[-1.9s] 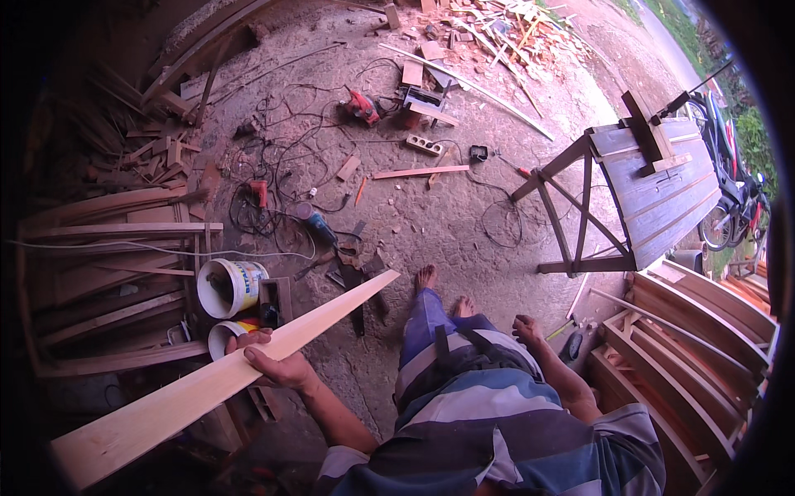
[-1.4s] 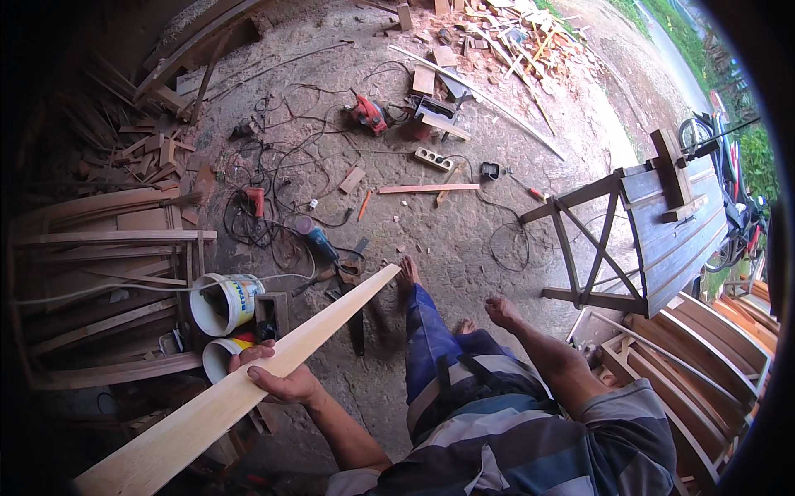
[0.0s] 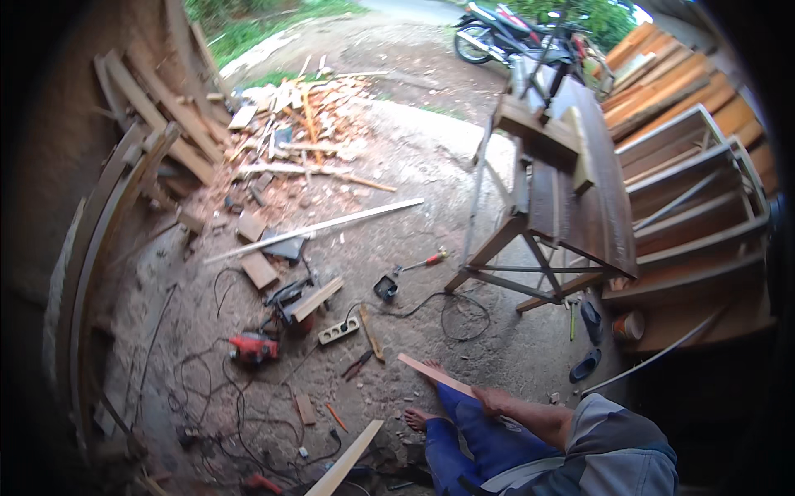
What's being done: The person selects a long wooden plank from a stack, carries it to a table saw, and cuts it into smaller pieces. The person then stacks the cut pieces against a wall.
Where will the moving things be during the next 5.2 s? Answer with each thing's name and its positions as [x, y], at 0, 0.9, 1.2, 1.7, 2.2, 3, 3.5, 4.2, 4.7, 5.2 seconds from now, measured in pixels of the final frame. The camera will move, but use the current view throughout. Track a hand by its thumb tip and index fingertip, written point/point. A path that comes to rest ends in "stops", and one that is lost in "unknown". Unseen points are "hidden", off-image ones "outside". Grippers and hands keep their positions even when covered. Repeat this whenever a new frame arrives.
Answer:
long pale wooden plank: [325, 484] hidden [708, 107] [699, 237] [639, 320] [623, 296] [622, 294] [621, 288] [623, 278] [626, 268]
thin reddish wooden push stick: [441, 377] [640, 199] [630, 216] stops
right hand: [481, 405]/[475, 390] [665, 247]/[669, 234] [632, 361]/[647, 316] [606, 460]/[632, 439] [584, 482]/[594, 462] [570, 473]/[580, 451] [574, 471]/[581, 449] [571, 470]/[584, 446] [574, 464]/[586, 440] [586, 444]/[592, 424]

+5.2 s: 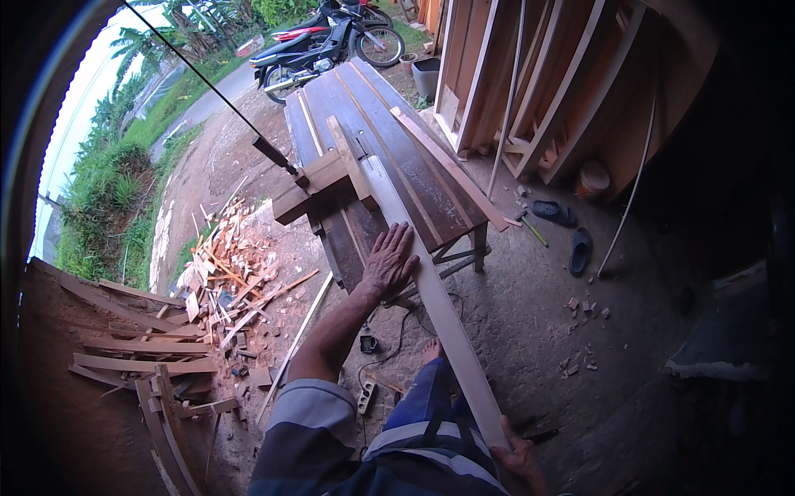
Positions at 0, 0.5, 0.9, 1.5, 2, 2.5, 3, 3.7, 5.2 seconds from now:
long pale wooden plank: [430, 283] [424, 269] [420, 258] [411, 244] [399, 224] [388, 205] [382, 192] [386, 197] [365, 160]
right hand: [490, 450]/[505, 419] [481, 428]/[496, 394] [473, 409]/[487, 374] [458, 376]/[472, 342] [440, 338]/[454, 302] [424, 302]/[439, 272] [410, 271]/[424, 238] [476, 398]/[487, 370] [413, 265]/[423, 236]

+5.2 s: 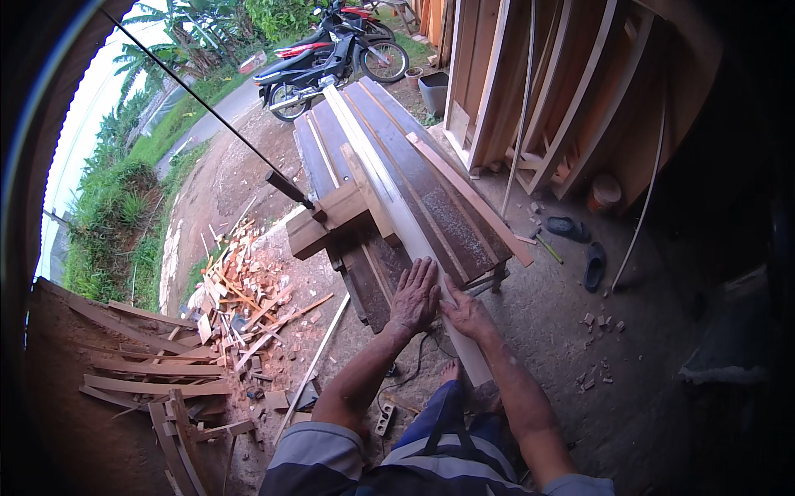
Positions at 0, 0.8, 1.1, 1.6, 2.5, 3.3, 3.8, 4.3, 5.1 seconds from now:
long pale wooden plank: [388, 195] [372, 174] [364, 163] [361, 151] [356, 152] [362, 170] [359, 166] [355, 158] [354, 153]
thin reddish wooden push stick: [471, 195] [471, 195] [471, 195] [471, 195] [473, 189] [477, 372] [473, 361] [470, 342] [462, 330]
left hand: [436, 286]/[430, 260] [429, 279]/[424, 255] [427, 280]/[422, 256] [427, 277]/[421, 253] [427, 281]/[410, 240] [421, 297]/[411, 248] [419, 296]/[408, 246] [414, 287]/[403, 237] [412, 289]/[403, 238]
right hand: [440, 303]/[449, 272] [462, 339]/[465, 320] [448, 311]/[449, 291] [429, 276]/[433, 256] [507, 254]/[513, 228] [521, 471]/[521, 443] [528, 465]/[520, 433] [534, 445]/[521, 409] [524, 429]/[512, 390]

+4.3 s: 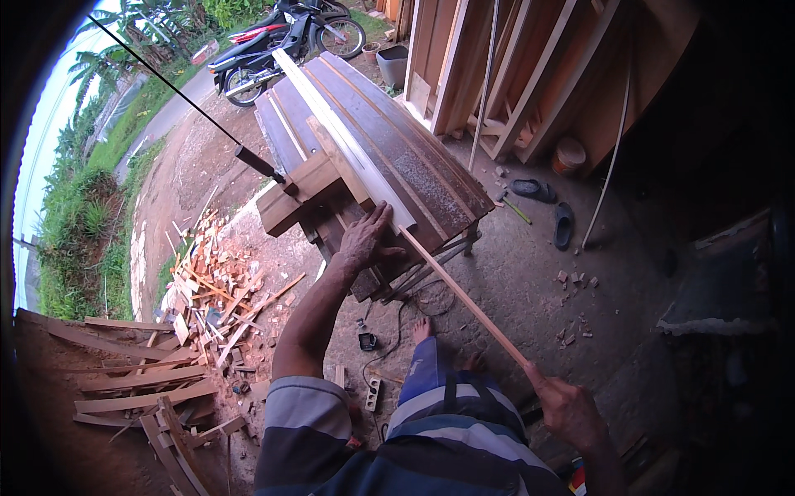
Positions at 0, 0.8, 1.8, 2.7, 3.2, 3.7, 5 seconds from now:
long pale wooden plank: [335, 128] [333, 123] [306, 86] [323, 103] [321, 100] [322, 99] [318, 91]
thin reddish wooden push stick: [470, 303] [455, 289] [385, 173] [374, 129] [369, 120] [369, 121] [357, 111]
left hand: [403, 254]/[388, 205] [401, 256]/[387, 206] [286, 92]/[289, 91] [342, 103]/[341, 117] [341, 113]/[338, 114] [339, 126]/[340, 114] [334, 120]/[336, 108]
right hand: [548, 397]/[532, 361] [537, 381]/[521, 344] [512, 328]/[484, 259] [487, 251]/[454, 206] [469, 237]/[442, 192] [457, 238]/[432, 194] [428, 210]/[412, 175]

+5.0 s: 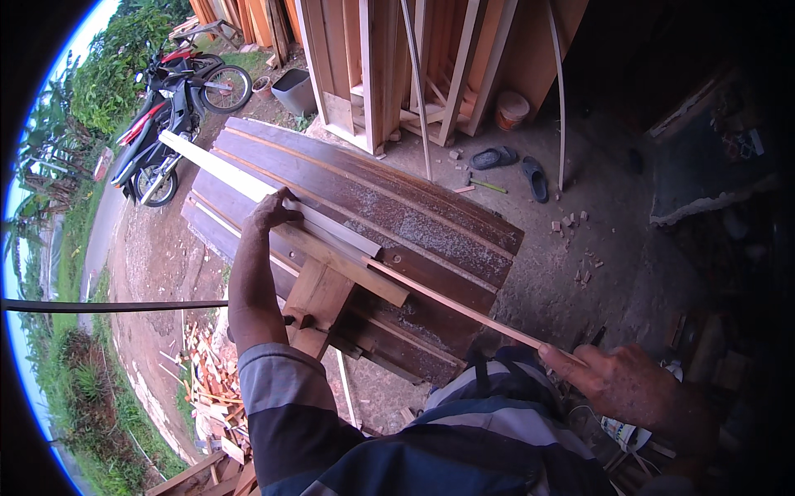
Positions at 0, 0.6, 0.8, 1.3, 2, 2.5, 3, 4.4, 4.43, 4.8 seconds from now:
long pale wooden plank: [258, 190] [255, 193] [254, 194] [248, 188] [236, 178] [230, 173] [228, 174] [615, 244] [619, 253] [640, 336]
thin reddish wooden push stick: [465, 310] [501, 304] [523, 280] [526, 230] [512, 189] [497, 173] [502, 168] [683, 77] [688, 91] [723, 232]
left hand: [300, 218]/[292, 199] [298, 219]/[290, 199] [295, 219]/[287, 199] [283, 212]/[276, 194] [265, 198]/[261, 183] [260, 176]/[246, 173] [242, 166]/[223, 181] [597, 407]/[578, 404] [600, 410]/[582, 406] [610, 439]/[601, 428]
right hand: [588, 382]/[552, 349] [620, 389]/[592, 355] [627, 373]/[607, 337] [621, 348]/[608, 304] [602, 305]/[589, 258] [583, 271]/[570, 228] [589, 259]/[577, 220] [632, 275]/[615, 271] [632, 286]/[617, 281] [645, 368]/[638, 364]

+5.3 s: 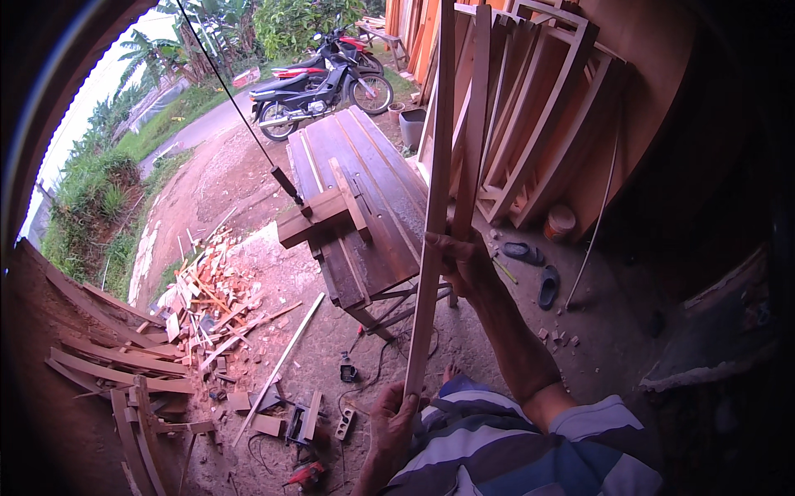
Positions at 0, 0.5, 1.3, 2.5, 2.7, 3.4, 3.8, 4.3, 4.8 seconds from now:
long pale wooden plank: [437, 211] [437, 200] [506, 169] [568, 150] [582, 138] [570, 144] [569, 157] [543, 204] [543, 204]
thin reddish wooden push stick: [476, 124] [488, 124] [574, 63] [611, 61] [606, 69] [569, 100] [563, 104] [556, 170] [505, 317]
left hand: [413, 394]/[413, 383] [416, 394]/[417, 383] [509, 351]/[509, 351] [545, 271]/[535, 258] [545, 260]/[539, 257] [560, 239]/[550, 241] [559, 237]/[549, 240] [560, 284]/[545, 288] [559, 385]/[547, 391]
right hand: [428, 234]/[435, 235] [436, 234]/[443, 234] [554, 130]/[554, 137] [598, 110]/[596, 113] [594, 116]/[597, 123] [573, 136]/[579, 143] [571, 143]/[573, 153] [574, 214]/[572, 211] [559, 294]/[549, 290]

